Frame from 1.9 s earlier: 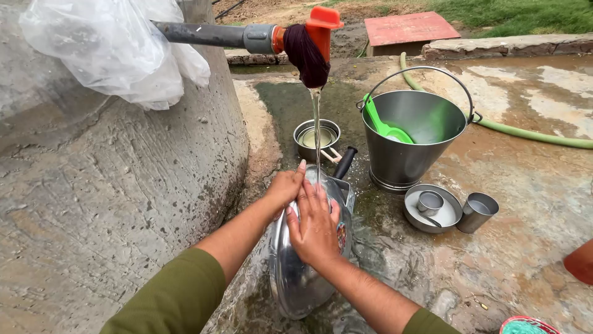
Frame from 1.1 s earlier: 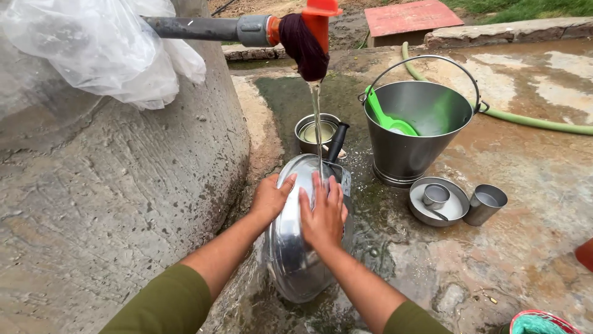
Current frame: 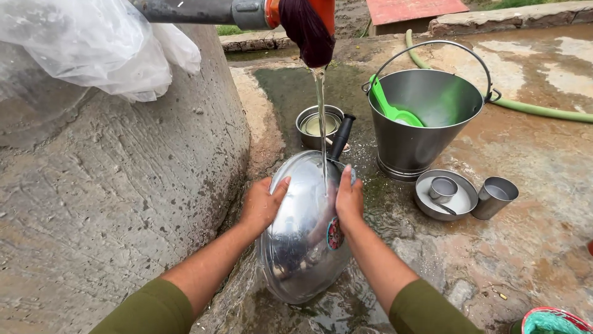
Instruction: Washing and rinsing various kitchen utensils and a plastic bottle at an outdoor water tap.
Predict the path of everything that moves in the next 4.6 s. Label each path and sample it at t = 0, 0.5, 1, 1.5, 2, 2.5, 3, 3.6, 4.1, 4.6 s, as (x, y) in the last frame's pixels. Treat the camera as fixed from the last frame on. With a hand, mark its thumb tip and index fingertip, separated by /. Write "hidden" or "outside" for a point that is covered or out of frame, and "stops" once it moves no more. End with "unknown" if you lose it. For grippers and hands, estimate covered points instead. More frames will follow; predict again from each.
domed metal lid with black handle: (307, 227) (305, 227) (319, 224) (329, 215) (296, 202) (314, 205) (313, 211) (322, 266) (341, 256) (345, 235)
left hand: (288, 180)/(286, 191) (277, 178)/(280, 193) (298, 168)/(289, 185) (306, 138)/(308, 146) (353, 126)/(339, 125) (288, 241)/(277, 210) (234, 185)/(240, 192) (274, 193)/(273, 187) (284, 182)/(283, 183) (290, 169)/(289, 170)
right hand: (350, 168)/(353, 179) (360, 198)/(343, 199) (363, 236)/(339, 233) (365, 209)/(360, 200) (371, 197)/(363, 207) (396, 213)/(385, 216) (382, 231)/(381, 228) (320, 183)/(313, 185) (337, 168)/(344, 155) (294, 202)/(289, 208)

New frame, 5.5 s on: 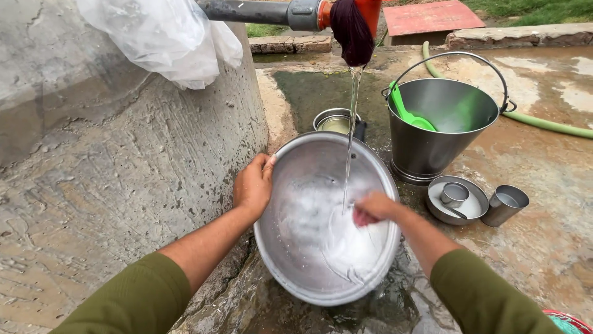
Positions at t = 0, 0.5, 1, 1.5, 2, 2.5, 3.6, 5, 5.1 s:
domed metal lid with black handle: (325, 218) (365, 193) (368, 217) (390, 237) (351, 232) (332, 184) (417, 98) outside outside
left hand: (275, 160)/(275, 166) (273, 168)/(277, 174) (283, 177)/(289, 185) (301, 190)/(305, 201) (282, 175)/(283, 183) (255, 157)/(254, 162) (373, 68)/(356, 64) outside outside
right hand: (354, 204)/(356, 218) (312, 164)/(299, 168) (320, 235)/(326, 257) (360, 167)/(352, 166) (365, 170)/(358, 174) (329, 276)/(323, 245) (457, 17)/(452, 43) unknown

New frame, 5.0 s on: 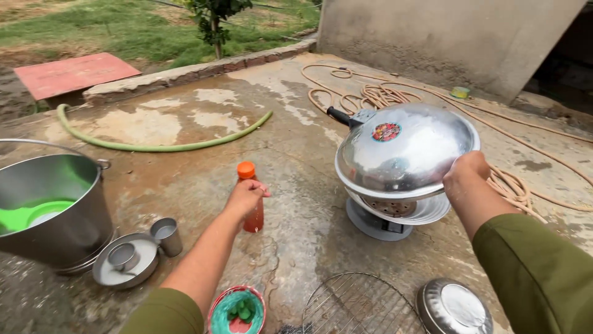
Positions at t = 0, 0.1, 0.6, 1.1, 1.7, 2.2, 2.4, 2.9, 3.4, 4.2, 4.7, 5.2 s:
domed metal lid with black handle: (408, 151) (417, 156) (417, 180) (419, 175) (394, 154) (246, 143) (150, 171) (9, 241) (29, 235) (15, 254) (17, 244) (44, 252)
left hand: (263, 189)/(266, 189) (300, 193)/(302, 192) (386, 214)/(382, 194) (377, 208)/(372, 183) (355, 147)/(351, 143) (181, 157)/(177, 162) (42, 206)/(47, 217) outside outside outside outside outside
right hand: (482, 150)/(466, 148) (492, 158)/(475, 155) (496, 184)/(478, 181) (489, 205)/(467, 200) (460, 177)/(442, 168) (324, 132)/(308, 133) (238, 131)/(230, 141) (92, 150)/(105, 165) (107, 152)/(123, 167) (51, 149)/(79, 174) (71, 136)/(91, 160) (112, 148)/(131, 165)

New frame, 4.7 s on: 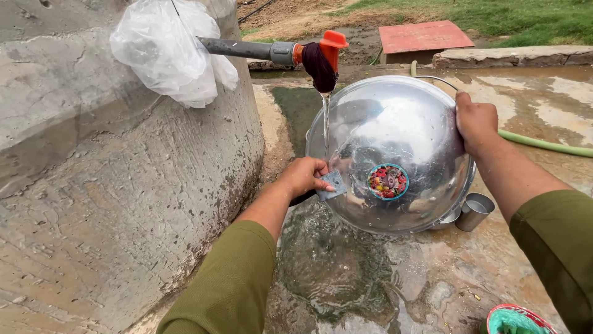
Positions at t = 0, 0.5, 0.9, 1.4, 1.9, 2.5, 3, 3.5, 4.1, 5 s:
domed metal lid with black handle: (391, 155) (393, 168) (394, 171) (390, 168) (400, 170) (496, 156) outside outside outside outside
left hand: (330, 191)/(326, 181) (337, 190)/(331, 173) (333, 199)/(334, 176) (352, 176)/(332, 165) (323, 176)/(342, 165) (361, 147)/(339, 146) (560, 117)/(544, 100) outside outside outside
right hand: (460, 94)/(457, 117) (473, 113)/(470, 133) (469, 113)/(468, 134) (473, 118)/(465, 134) (482, 116)/(474, 138) outside outside unknown

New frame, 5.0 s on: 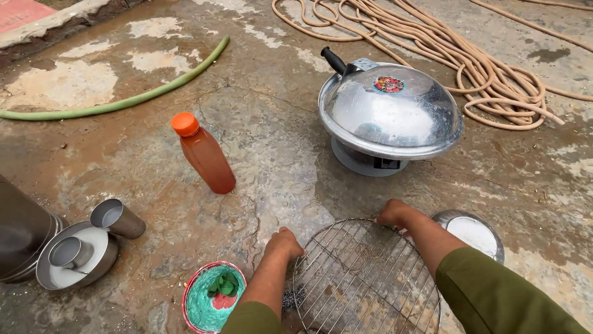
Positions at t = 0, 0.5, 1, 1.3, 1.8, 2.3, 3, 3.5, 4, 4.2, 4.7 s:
round wire rack: (366, 283) (348, 282) (252, 320) outside outside outside outside outside outside outside outside
left hand: (305, 253)/(282, 234) (292, 231)/(292, 233) (190, 209)/(191, 212) outside outside outside outside outside outside outside outside
right hand: (374, 223)/(381, 219) (363, 205)/(371, 207) (281, 152)/(292, 157) (164, 157)/(187, 166) outside outside outside outside outside outside outside

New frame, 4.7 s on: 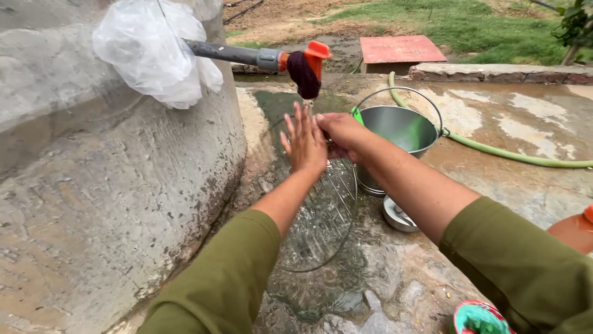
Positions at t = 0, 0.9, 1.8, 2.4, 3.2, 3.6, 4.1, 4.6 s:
round wire rack: (308, 193) (336, 189) (322, 182) (327, 167) (328, 178) (314, 171) (324, 177) (310, 181)
left hand: (317, 123)/(307, 103) (345, 136)/(336, 140) (325, 138)/(318, 145) (303, 131)/(301, 136) (319, 121)/(309, 129) (324, 128)/(317, 131) (332, 126)/(323, 135) (327, 135)/(324, 140)
right hand: (317, 116)/(306, 122) (334, 152)/(332, 143) (355, 150)/(347, 140) (359, 126)/(357, 125) (344, 133)/(343, 131) (339, 139)/(332, 129) (347, 133)/(344, 121) (345, 141)/(333, 134)

